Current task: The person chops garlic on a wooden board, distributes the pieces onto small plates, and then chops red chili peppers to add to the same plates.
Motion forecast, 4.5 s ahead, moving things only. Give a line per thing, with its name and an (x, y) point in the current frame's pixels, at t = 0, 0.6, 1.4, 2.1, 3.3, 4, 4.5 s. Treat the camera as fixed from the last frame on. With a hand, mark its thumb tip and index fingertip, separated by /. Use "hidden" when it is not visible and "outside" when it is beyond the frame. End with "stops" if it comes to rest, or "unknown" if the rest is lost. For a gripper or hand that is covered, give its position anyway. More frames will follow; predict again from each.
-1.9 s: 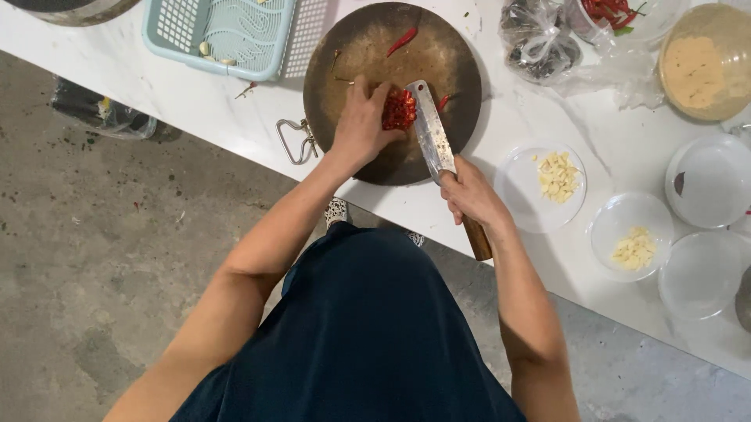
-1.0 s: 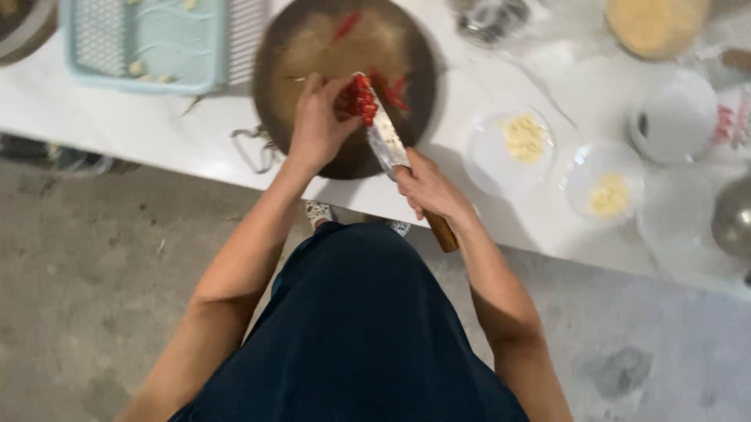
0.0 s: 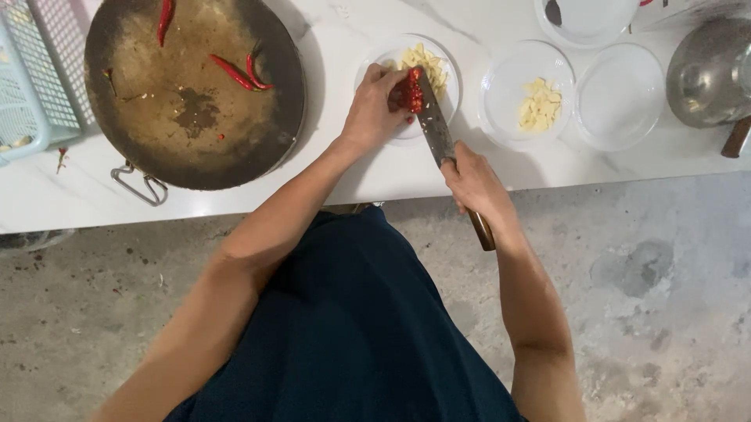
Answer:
wooden-handled kitchen knife: (447, 162) (451, 162) (462, 159) (476, 190) (464, 189) (466, 200) (455, 200)
pile of chopped red chili: (412, 94) (407, 111) (405, 113) (406, 107) (415, 113) (413, 112) (367, 117)
left hand: (407, 113)/(406, 72) (409, 140)/(400, 70) (418, 128)/(409, 82) (397, 123)/(403, 76) (419, 122)/(417, 82) (398, 120)/(407, 83) (383, 112)/(387, 80)
right hand: (445, 159)/(455, 169) (453, 168)/(462, 166) (465, 169)/(474, 167) (475, 185)/(483, 196) (464, 184)/(468, 194) (465, 192)/(470, 202) (451, 190)/(459, 201)

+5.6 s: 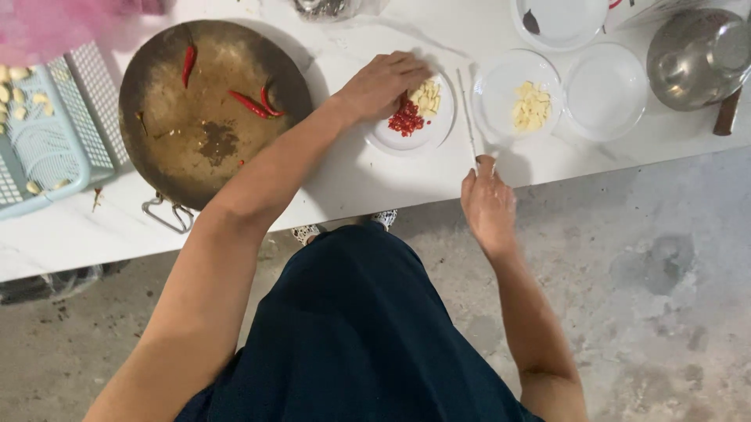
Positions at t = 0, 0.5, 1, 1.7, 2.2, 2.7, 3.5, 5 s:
wooden-handled kitchen knife: (475, 152) (453, 131) (443, 130) stops
pile of chopped red chili: (406, 120) (406, 120) (406, 120) (406, 120) (406, 120) (368, 102) (372, 110) (372, 110)
left hand: (393, 98)/(426, 73) (348, 85)/(370, 42) (361, 87)/(381, 60) (371, 83)/(378, 63) (361, 88)/(366, 71) (367, 121)/(359, 97) (421, 117)/(429, 97) (505, 122)/(520, 98)
right hand: (470, 171)/(480, 160) (440, 146)/(459, 129) (403, 101)/(397, 69) (388, 87)/(387, 69) (404, 93)/(406, 77) (386, 118)/(390, 106) (511, 125)/(512, 118) (545, 137)/(549, 126)

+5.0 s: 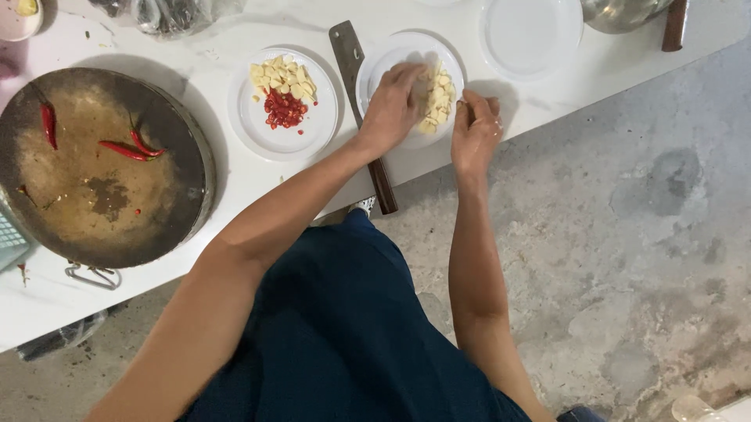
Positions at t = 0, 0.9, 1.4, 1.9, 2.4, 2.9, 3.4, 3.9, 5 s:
wooden-handled kitchen knife: (360, 117) (360, 117) (360, 117) (341, 131) (344, 139) (324, 145) (300, 150) (298, 149) (228, 205)
small white plate with sliced garlic: (410, 88) (408, 83) (353, 102) (351, 114) stops
red chili pepper: (48, 123) (48, 123) (48, 123) (48, 123) (48, 123) (61, 138) (97, 147) hidden (115, 163)
red chili pepper: (123, 150) (123, 150) (123, 150) (123, 150) (109, 180) (65, 150) (100, 156) hidden (119, 169)
left hand: (413, 100)/(423, 68) (433, 97)/(436, 63) (350, 148)/(352, 112) (22, 202)/(5, 178) (36, 211)/(28, 198) outside (57, 180)/(9, 163) (74, 181)/(45, 162) (68, 200)/(59, 197)
right hand: (462, 106)/(464, 93) (459, 108)/(460, 92) (388, 134)/(390, 124) (316, 188)/(318, 156) (314, 195)/(310, 165) (290, 212)/(288, 175) (262, 216)/(264, 180) (264, 219)/(262, 184) (184, 240)/(185, 224)

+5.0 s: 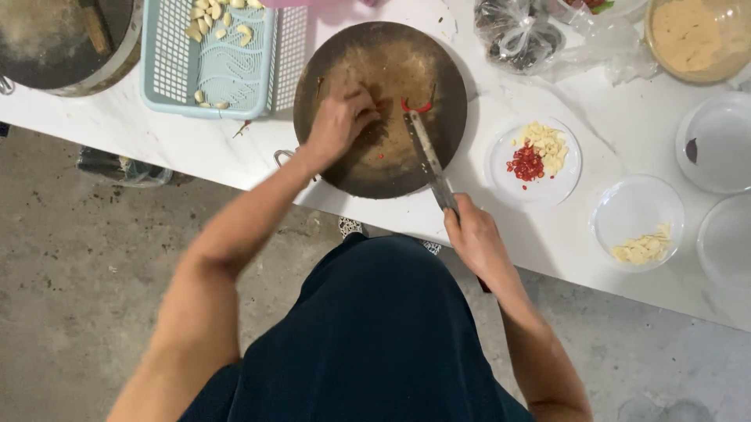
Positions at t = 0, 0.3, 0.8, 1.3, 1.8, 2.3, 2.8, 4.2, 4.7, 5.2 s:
wooden-handled kitchen knife: (446, 199) (433, 172) (423, 156) (415, 162) (410, 160) (406, 154) (409, 155) (401, 149) (413, 159) (409, 162)
red chili pepper: (380, 104) (370, 116) (368, 118) (368, 120) (368, 123) (368, 123) (367, 124) (361, 123) stops
red chili pepper: (378, 110) (367, 123) (373, 127) (371, 126) (369, 128) (371, 127) (371, 127) (365, 128) (370, 135) (365, 130)
left hand: (373, 113)/(370, 107) (364, 133)/(362, 118) (364, 135)/(364, 117) (363, 133)/(367, 114) (364, 133)/(368, 116) (364, 131)/(368, 116) (366, 132)/(367, 117) (365, 132)/(362, 120) (363, 143)/(357, 123) (360, 139)/(361, 128)
right hand: (449, 211)/(454, 200) (433, 181)/(441, 179) (426, 172)/(433, 173) (417, 176)/(422, 173) (413, 175)/(417, 167) (408, 167)/(413, 165) (410, 168)/(417, 163) (403, 160)/(410, 153) (416, 173)/(422, 168) (413, 174)/(418, 172)

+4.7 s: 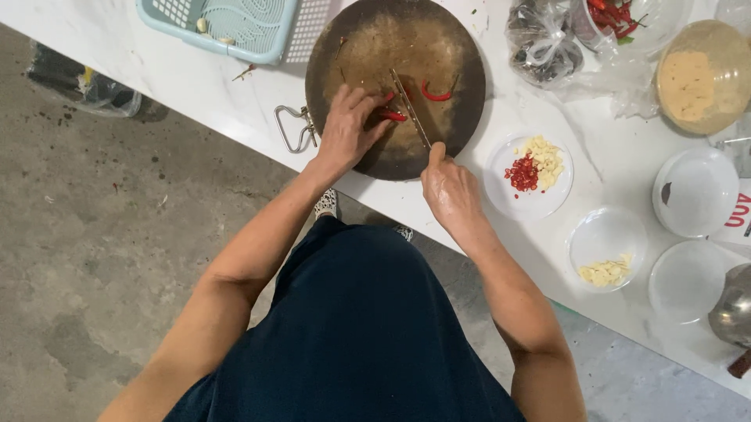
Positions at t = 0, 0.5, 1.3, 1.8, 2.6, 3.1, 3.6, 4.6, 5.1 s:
wooden-handled kitchen knife: (432, 152) (427, 154) (418, 136) (416, 136) (410, 134) (413, 146) (411, 144) stops
right hand: (431, 167)/(439, 163) (428, 167)/(434, 167) (415, 151)/(424, 142) (412, 151)/(421, 143) (408, 146)/(417, 133) (410, 157)/(418, 154) stops

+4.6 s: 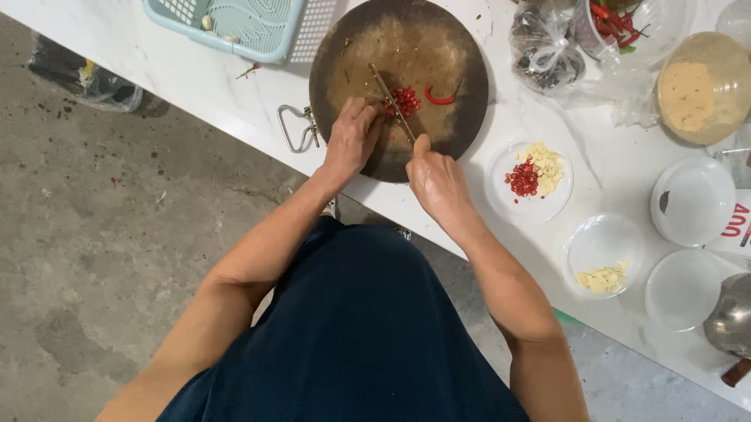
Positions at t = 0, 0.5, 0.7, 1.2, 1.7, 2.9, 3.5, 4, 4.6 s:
curved red chili pepper: (437, 101) (437, 101) (437, 101) (437, 101) (437, 101) (389, 97) (395, 107) hidden hidden
left hand: (380, 121)/(384, 110) (382, 122)/(383, 108) (380, 121)/(383, 107) (380, 122)/(381, 112) (366, 79)/(373, 64) (376, 118)/(381, 104) (385, 118)/(391, 107) (384, 119)/(390, 106) (379, 120)/(390, 109)

